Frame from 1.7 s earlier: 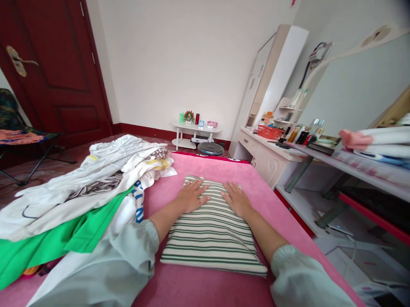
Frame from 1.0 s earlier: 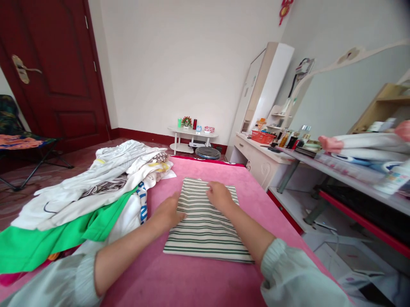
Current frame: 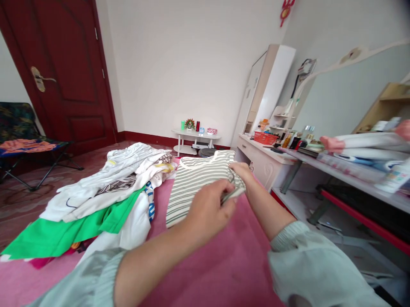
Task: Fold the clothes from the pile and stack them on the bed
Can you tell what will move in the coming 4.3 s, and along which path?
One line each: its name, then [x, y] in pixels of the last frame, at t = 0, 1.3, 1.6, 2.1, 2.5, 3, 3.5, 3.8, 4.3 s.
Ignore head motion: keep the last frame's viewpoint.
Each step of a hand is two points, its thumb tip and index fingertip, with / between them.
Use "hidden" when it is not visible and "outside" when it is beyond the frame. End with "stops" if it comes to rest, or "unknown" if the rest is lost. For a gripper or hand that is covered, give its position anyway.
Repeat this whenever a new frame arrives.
green and white striped shirt: [202, 181] [230, 208] [249, 175] [244, 178] [240, 175] [244, 173] [240, 175] stops
left hand: [234, 203]/[237, 201] [224, 214]/[230, 212] [217, 211]/[221, 209] [216, 214]/[220, 208] stops
right hand: [228, 168]/[226, 167] [227, 191]/[225, 193] [246, 162]/[245, 163] [255, 184]/[262, 183] [238, 175]/[237, 175] [228, 172]/[227, 169] unknown

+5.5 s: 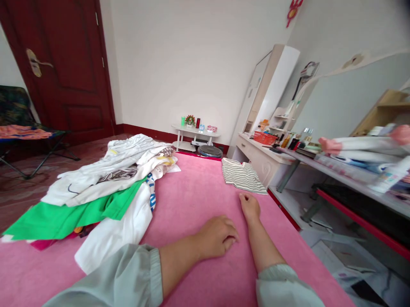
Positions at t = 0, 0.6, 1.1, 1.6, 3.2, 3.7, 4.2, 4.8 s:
white patterned shirt with yellow-trimmed collar: [112, 160] [112, 156] [133, 159] [168, 201] [200, 211] [199, 190] [192, 190] [201, 194]
left hand: [232, 241]/[242, 246] [155, 158]/[158, 144] [151, 133]/[152, 133] [217, 263]/[224, 218] [179, 202]/[181, 182] [164, 157]/[166, 158] [154, 156]/[152, 151] [194, 214]/[196, 214]
right hand: [243, 195]/[240, 195] [241, 197]/[238, 197] [240, 196]/[238, 197] [239, 186]/[237, 188] [223, 195]/[230, 188] [261, 171]/[260, 172] unknown

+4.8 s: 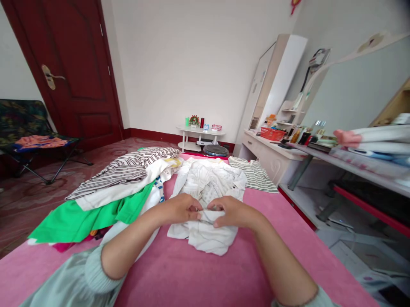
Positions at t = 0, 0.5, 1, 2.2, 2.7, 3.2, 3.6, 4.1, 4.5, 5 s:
white patterned shirt with yellow-trimmed collar: [208, 194] [222, 196] [220, 195] [215, 197] [218, 201] [209, 217] [202, 229] [209, 222] [217, 218] [216, 213]
left hand: [203, 216]/[204, 215] [212, 229]/[221, 224] [205, 221]/[212, 220] [184, 168]/[185, 159] [206, 233]/[213, 236] unknown
right hand: [217, 225]/[211, 217] [301, 168]/[303, 161] [236, 201]/[232, 190] [215, 211]/[199, 202] [247, 189]/[236, 185] [278, 196]/[258, 188] [236, 200]/[241, 203] [273, 192]/[270, 190] [251, 185]/[251, 181] unknown

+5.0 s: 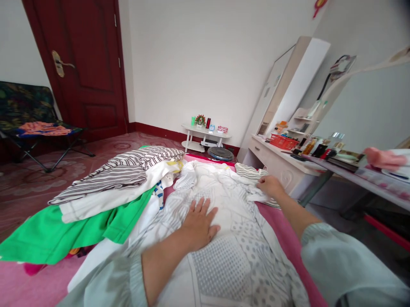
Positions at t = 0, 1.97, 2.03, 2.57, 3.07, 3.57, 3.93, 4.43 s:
white patterned shirt with yellow-trimmed collar: [221, 230] hidden [215, 267] [206, 237] [208, 247] [208, 243] [208, 243] [205, 250]

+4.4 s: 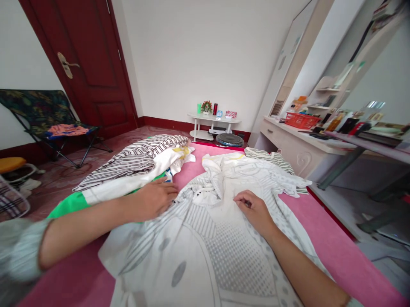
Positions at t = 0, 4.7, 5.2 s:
white patterned shirt with yellow-trimmed collar: [215, 230] [230, 236] [233, 215]
left hand: [168, 206]/[178, 200] [205, 238]/[213, 226] [227, 193]/[224, 182]
right hand: [240, 202]/[235, 203] [319, 220]/[311, 216] [267, 173]/[266, 173]

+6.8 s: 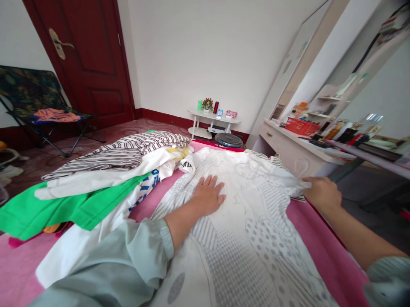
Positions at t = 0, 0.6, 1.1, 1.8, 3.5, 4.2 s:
white patterned shirt with yellow-trimmed collar: [231, 222] [221, 222] [216, 219] [234, 222] [227, 204] [227, 237]
left hand: [225, 196]/[223, 184] [204, 177]/[207, 162] [192, 146]/[189, 145] [237, 248]/[244, 243] [232, 255]/[223, 252] [178, 214]/[173, 216]
right hand: [307, 186]/[303, 178] [242, 185]/[243, 178] unknown

